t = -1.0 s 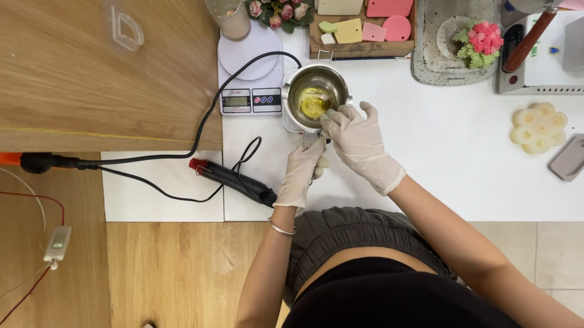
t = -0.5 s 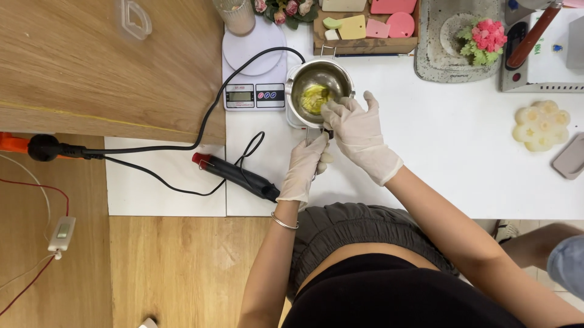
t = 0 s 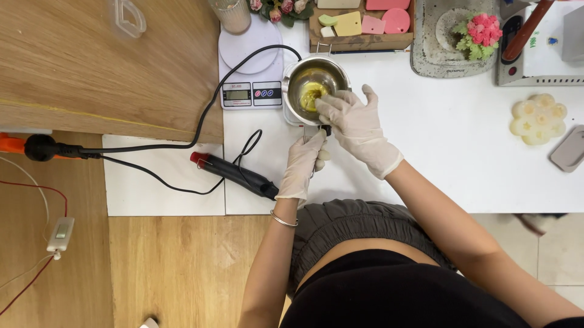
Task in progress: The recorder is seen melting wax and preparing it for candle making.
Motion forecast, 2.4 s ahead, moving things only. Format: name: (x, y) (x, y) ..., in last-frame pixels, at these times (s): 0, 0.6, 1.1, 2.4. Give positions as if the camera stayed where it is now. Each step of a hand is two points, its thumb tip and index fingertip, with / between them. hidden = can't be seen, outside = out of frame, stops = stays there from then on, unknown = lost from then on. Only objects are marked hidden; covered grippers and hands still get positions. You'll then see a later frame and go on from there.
gold metal stirring spoon: (320, 98) (349, 86) (351, 91) (323, 101)
left hand: (322, 131)/(322, 143) (324, 130)/(321, 142) (325, 130)/(323, 142) (315, 130)/(305, 134)
right hand: (327, 119)/(319, 104) (369, 99)/(360, 91) (371, 100)/(361, 94) (346, 125)/(348, 93)

